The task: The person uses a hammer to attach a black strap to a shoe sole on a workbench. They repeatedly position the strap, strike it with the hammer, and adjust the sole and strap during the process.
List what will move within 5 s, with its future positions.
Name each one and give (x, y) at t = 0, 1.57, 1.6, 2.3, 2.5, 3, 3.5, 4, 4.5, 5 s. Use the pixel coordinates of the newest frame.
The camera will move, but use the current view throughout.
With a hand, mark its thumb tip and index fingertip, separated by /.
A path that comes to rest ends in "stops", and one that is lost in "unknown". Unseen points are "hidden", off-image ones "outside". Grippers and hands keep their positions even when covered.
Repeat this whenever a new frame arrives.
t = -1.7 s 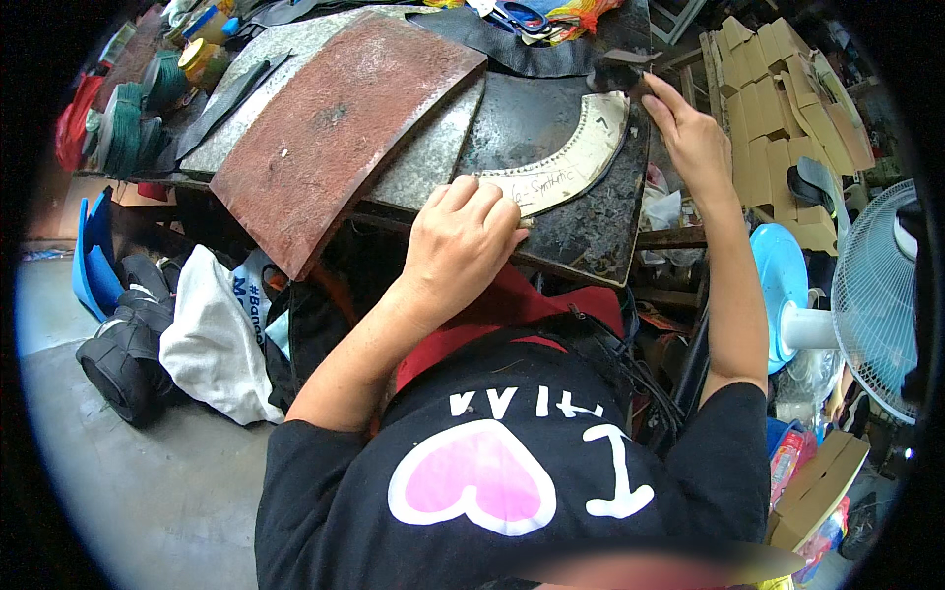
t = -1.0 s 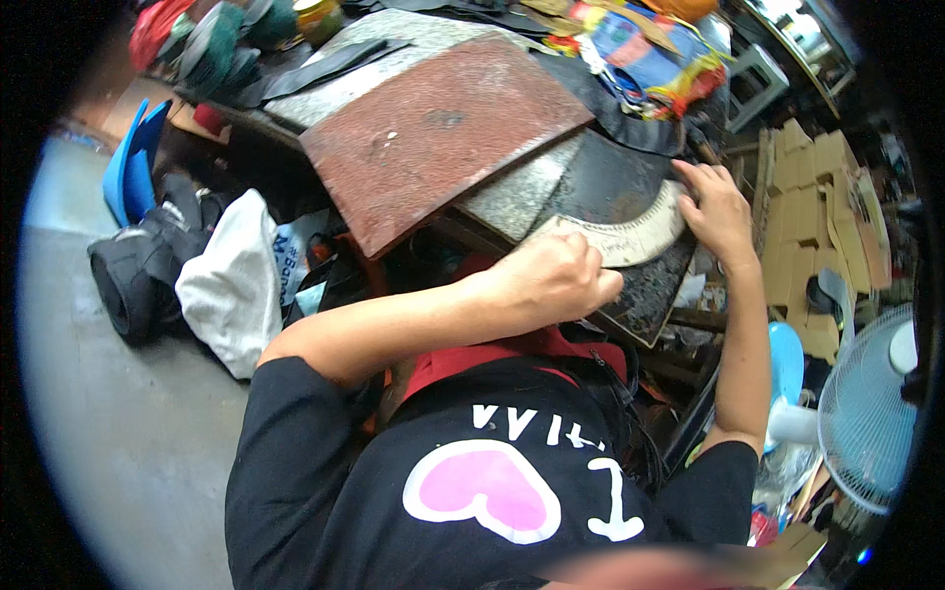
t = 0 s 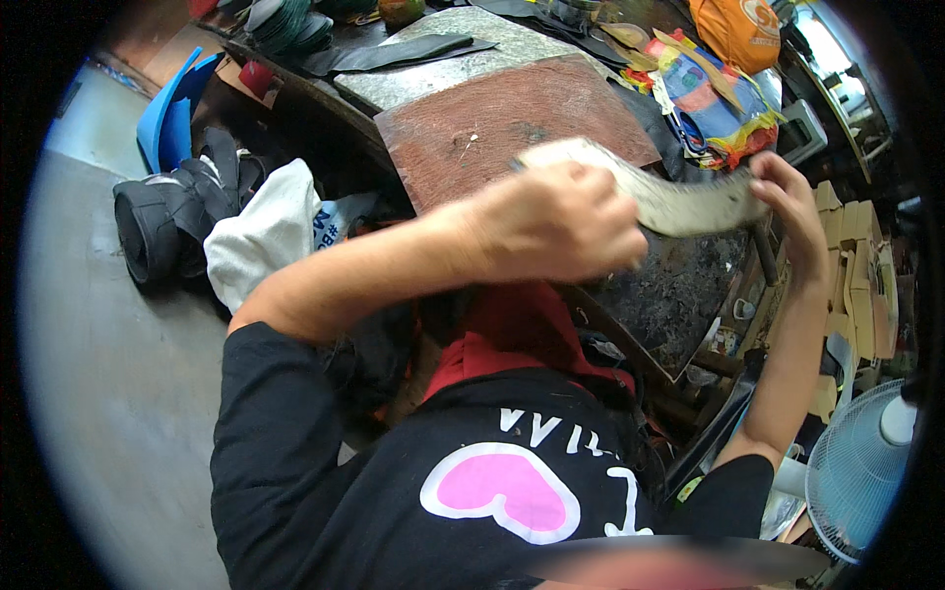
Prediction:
curved cream template with black leather piece: (660, 204) (598, 118) (598, 118) (602, 97) (594, 95) (579, 88) (553, 57) (559, 70) (563, 85) (563, 85)
claw hammer with dark handle: (760, 243) (760, 243) (760, 243) (747, 197) (752, 213) (654, 128) (631, 120) (632, 120) (632, 119) outside
small metal hole punch: hidden (562, 68) (564, 69) (559, 69) (561, 67) (564, 68) (545, 12) (545, 35) (546, 36) (578, 41)
left hand: (604, 247)/(598, 234) (557, 93)/(549, 68) (560, 96)/(549, 69) (561, 103)/(546, 70) (564, 106)/(546, 69) (559, 95)/(553, 67) (555, 26)/(535, 27) (553, 39)/(552, 40) (557, 39)/(552, 39) (573, 52)/(570, 42)
right hand: (754, 186)/(755, 180) (658, 172)/(662, 173) (657, 172)/(661, 173) (729, 193)/(750, 178) (750, 227)/(765, 216) (672, 163)/(675, 132) (648, 151)/(653, 123) (647, 153)/(652, 125) (647, 152)/(652, 124) (684, 34)/(687, 15)

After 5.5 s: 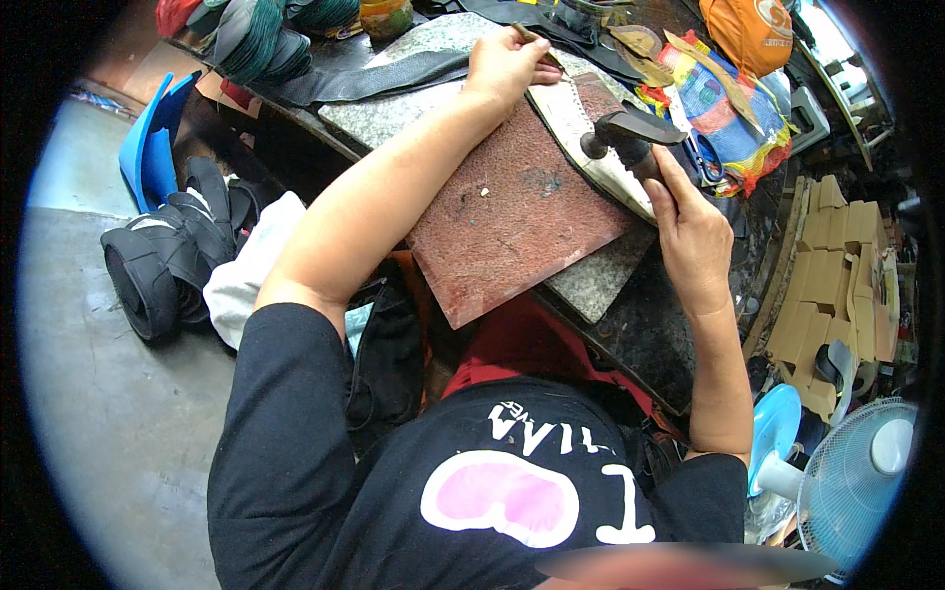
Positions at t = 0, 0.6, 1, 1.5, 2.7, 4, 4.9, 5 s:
claw hammer with dark handle: (639, 158) (652, 141) (679, 83) (638, 156) (640, 153) (645, 154) (652, 146) (661, 149)
small metal hole punch: (540, 50) (577, 52) (590, 58) (553, 53) (549, 53) (559, 58) (587, 63) (585, 62)
left hand: (555, 42)/(556, 46) (583, 66)/(575, 54) (587, 70)/(586, 57) (563, 51)/(561, 56) (562, 49)/(562, 53) (569, 60)/(566, 62) (586, 79)/(581, 63) (583, 80)/(580, 64)
right hand: (650, 184)/(656, 147) (671, 161)/(674, 130) (684, 101)/(683, 71) (652, 177)/(658, 141) (651, 177)/(658, 140) (656, 178)/(665, 143) (667, 157)/(673, 127) (670, 179)/(678, 149)

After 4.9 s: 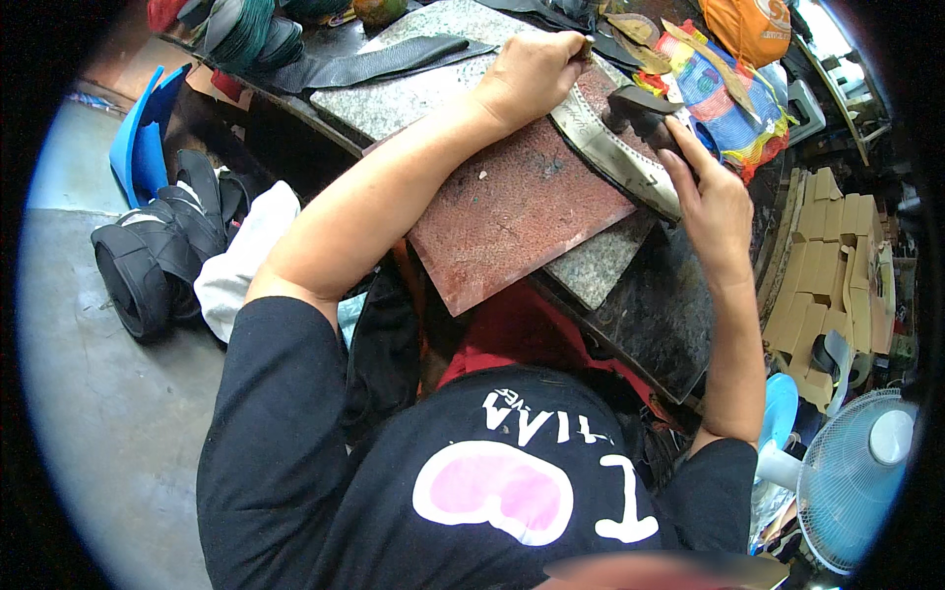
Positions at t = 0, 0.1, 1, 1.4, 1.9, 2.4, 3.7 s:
claw hammer with dark handle: (654, 130) (664, 133) (717, 97) (683, 112) (652, 146) (824, 124) (829, 129)
small metal hole punch: (585, 49) (583, 48) (581, 50) (581, 52) (565, 53) (596, 59) (601, 65)
left hand: (584, 64)/(580, 48) (581, 65)/(578, 50) (583, 68)/(583, 51) (584, 68)/(580, 50) (575, 56)/(566, 54) (590, 76)/(591, 59) (594, 83)/(593, 67)
right hand: (667, 143)/(673, 113) (669, 165)/(677, 135) (723, 142)/(734, 105) (689, 144)/(697, 108) (663, 176)/(672, 140) (786, 127)/(798, 80) (800, 132)/(803, 86)

